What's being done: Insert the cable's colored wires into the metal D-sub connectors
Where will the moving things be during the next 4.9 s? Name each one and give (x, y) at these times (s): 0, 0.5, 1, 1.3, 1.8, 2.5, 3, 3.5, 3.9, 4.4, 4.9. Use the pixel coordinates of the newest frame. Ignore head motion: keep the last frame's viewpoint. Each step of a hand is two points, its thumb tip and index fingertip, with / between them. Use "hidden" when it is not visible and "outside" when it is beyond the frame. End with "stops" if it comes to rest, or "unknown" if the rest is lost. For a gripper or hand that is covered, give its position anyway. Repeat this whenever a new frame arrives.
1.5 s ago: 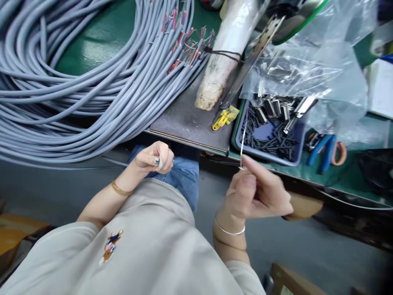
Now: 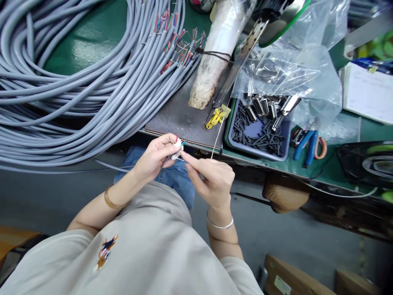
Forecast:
gray cable with colored wire ends: (175, 149) (150, 157) (161, 157) (182, 149) (196, 188) (180, 143) (188, 143) (190, 143) (188, 141) (191, 134) (191, 132)
metal D-sub connector: hidden hidden hidden hidden hidden hidden (242, 144) (210, 144) (216, 136) (210, 130) (210, 129)
thin silver solder wire: (216, 143) (219, 141) (225, 143) (244, 134) hidden hidden (236, 113) (224, 123) (223, 124) (226, 115) (226, 115)
left hand: (187, 145)/(176, 147) (153, 155)/(147, 158) (169, 154)/(160, 156) (196, 152)/(182, 152) (211, 191)/(207, 198) (192, 143)/(183, 145) (202, 146)/(194, 148) (204, 147)/(200, 149) (202, 142)/(199, 145) (207, 135)/(200, 137) (202, 132)/(197, 135)
right hand: (188, 163)/(179, 151) (192, 167)/(186, 158) (197, 165)/(192, 158) (223, 166)/(227, 155) (288, 131)/(287, 136) (278, 119)/(279, 122) (248, 152)/(257, 162) (221, 145)/(228, 153) (218, 147)/(220, 148) (215, 141)/(216, 147) (217, 142)/(215, 148)

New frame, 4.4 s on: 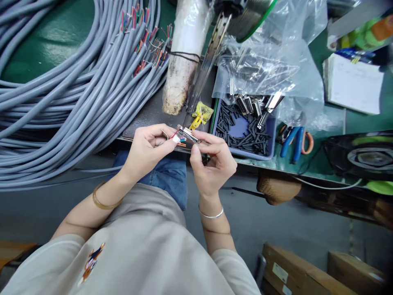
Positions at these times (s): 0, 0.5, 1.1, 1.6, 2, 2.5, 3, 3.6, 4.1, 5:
left hand: (184, 141)/(177, 144) (181, 137)/(175, 141) (182, 142)/(175, 148) (181, 142)/(178, 147) (180, 138)/(175, 144) (182, 136)/(175, 141) (181, 140)/(173, 144) (180, 135)/(174, 141) (179, 136)/(172, 144) (180, 140)/(176, 146)
right hand: (193, 147)/(195, 154) (196, 148)/(195, 154) (193, 150)/(195, 154) (192, 150)/(194, 155) (191, 146)/(194, 152) (191, 145)/(192, 150) (190, 148)/(192, 154) (187, 145)/(189, 150) (187, 144)/(189, 148) (191, 144)/(193, 148)

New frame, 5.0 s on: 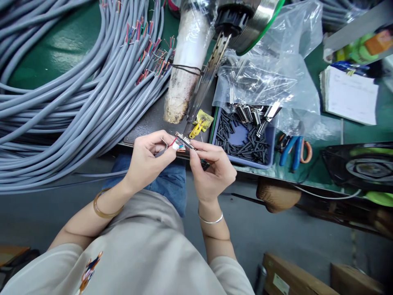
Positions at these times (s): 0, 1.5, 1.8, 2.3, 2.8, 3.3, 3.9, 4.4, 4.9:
thin silver solder wire: (200, 129) (201, 127) (201, 127) (201, 126) (200, 127) (209, 134) (203, 133) (202, 129) (202, 128)
left hand: (180, 147)/(176, 153) (181, 143)/(175, 150) (181, 143)/(173, 150) (178, 142)/(173, 150) (180, 143)/(174, 151) (180, 149)/(174, 154) (183, 151)/(174, 156) (180, 142)/(174, 148) (181, 139)/(175, 147)
right hand: (191, 151)/(193, 156) (190, 150)/(192, 157) (189, 149)/(191, 157) (187, 147)/(188, 153) (186, 148)/(188, 155) (213, 162)/(218, 155) (191, 155)/(193, 161) (189, 151)/(191, 156) (188, 150)/(190, 155)

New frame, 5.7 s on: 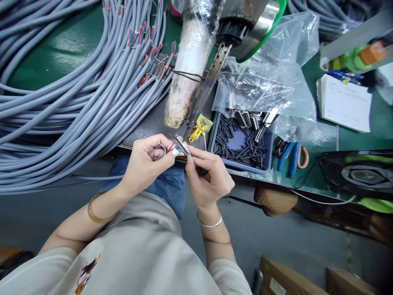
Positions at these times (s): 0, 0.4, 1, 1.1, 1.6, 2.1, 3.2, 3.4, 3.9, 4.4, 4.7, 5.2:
gray cable with colored wire ends: (168, 153) (168, 149) (167, 149) (168, 149) (169, 148) (169, 146) (161, 162) (161, 162) (165, 155) (164, 150) stops
metal D-sub connector: (182, 145) (184, 142) (181, 143) (181, 144) (182, 141) (181, 140) (176, 153) (179, 157) (182, 145) (184, 140) stops
thin silver solder wire: (204, 138) (202, 137) (199, 137) (200, 137) (200, 135) (198, 132) (208, 151) (205, 144) (201, 138) (202, 133) stops
left hand: (186, 156)/(173, 156) (181, 149)/(175, 150) (182, 147)/(174, 151) (182, 149)/(172, 152) (191, 149)/(173, 151) (186, 146)/(173, 149) (177, 165)/(171, 165) (179, 166)/(167, 163) (182, 156)/(173, 157) (175, 149)/(176, 150) stops
right hand: (188, 157)/(188, 162) (187, 154)/(188, 161) (183, 156)/(183, 160) (183, 156)/(183, 162) (186, 154)/(187, 159) (184, 152)/(184, 157) (219, 179)/(219, 172) (215, 169)/(225, 164) (187, 159)/(187, 165) (187, 153)/(189, 160) (187, 152)/(188, 159) (185, 151)/(186, 157)

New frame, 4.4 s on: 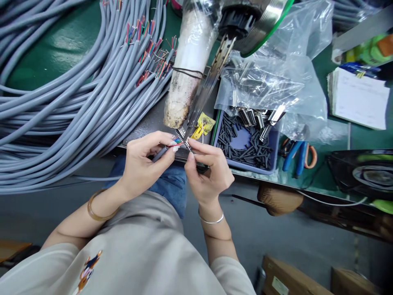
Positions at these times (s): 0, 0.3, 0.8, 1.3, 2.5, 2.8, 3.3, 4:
gray cable with colored wire ends: (164, 150) (163, 149) (164, 150) (164, 148) (160, 167) (159, 167) (163, 173) (160, 169)
metal D-sub connector: (184, 140) (183, 139) (183, 139) (184, 138) (188, 167) (188, 166) (192, 170) (187, 168)
thin silver solder wire: (203, 133) (203, 132) (201, 132) (199, 132) (200, 143) (202, 142) (212, 141) (208, 142)
left hand: (175, 149)/(176, 151) (175, 149)/(176, 149) (174, 150)/(175, 151) (173, 149)/(176, 151) (174, 173)/(168, 167) (173, 171)/(168, 166) (175, 178)/(177, 180) (175, 172)/(170, 169)
right hand: (188, 154)/(189, 161) (187, 153)/(188, 160) (185, 152)/(187, 158) (183, 153)/(184, 158) (191, 161)/(194, 169) (191, 161)/(194, 168) (206, 161)/(209, 168) (190, 166)/(195, 175)

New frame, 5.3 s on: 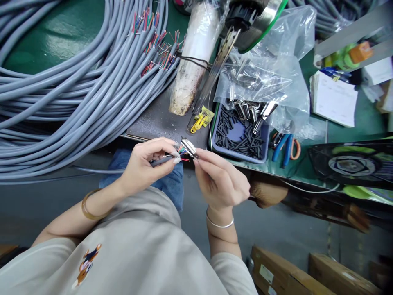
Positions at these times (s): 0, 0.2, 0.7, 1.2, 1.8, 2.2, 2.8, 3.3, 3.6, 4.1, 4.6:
gray cable with colored wire ends: (166, 158) (165, 158) (163, 156) (165, 152) (160, 152) (165, 150) (163, 152) (164, 148) (170, 140) (171, 135) (171, 135)
metal D-sub connector: (189, 148) (186, 145) (185, 142) (183, 140) (179, 145) (182, 142) (180, 143) (181, 141) (186, 135) (187, 128) (186, 129)
thin silver solder wire: (211, 138) (208, 136) (203, 131) (204, 131) (203, 140) (204, 136) (203, 136) (203, 134) (207, 128) (206, 121) (205, 121)
left hand: (181, 161)/(177, 161) (179, 160)/(177, 161) (173, 159)/(176, 155) (172, 159)/(174, 151) (163, 158)/(164, 154) (178, 158)/(168, 153) (172, 158)/(167, 158) (180, 152)/(169, 151) (185, 141)/(176, 142) (188, 135)/(177, 136) (184, 134)/(175, 137)
right hand: (193, 164)/(195, 162) (192, 158)/(191, 161) (189, 155)/(191, 159) (189, 152)/(190, 157) (183, 161)/(184, 162) (187, 155)/(186, 159) (188, 154)/(187, 160) (187, 153)/(188, 156) (190, 147)/(190, 153) (191, 141)/(191, 144) (189, 141)/(190, 147)

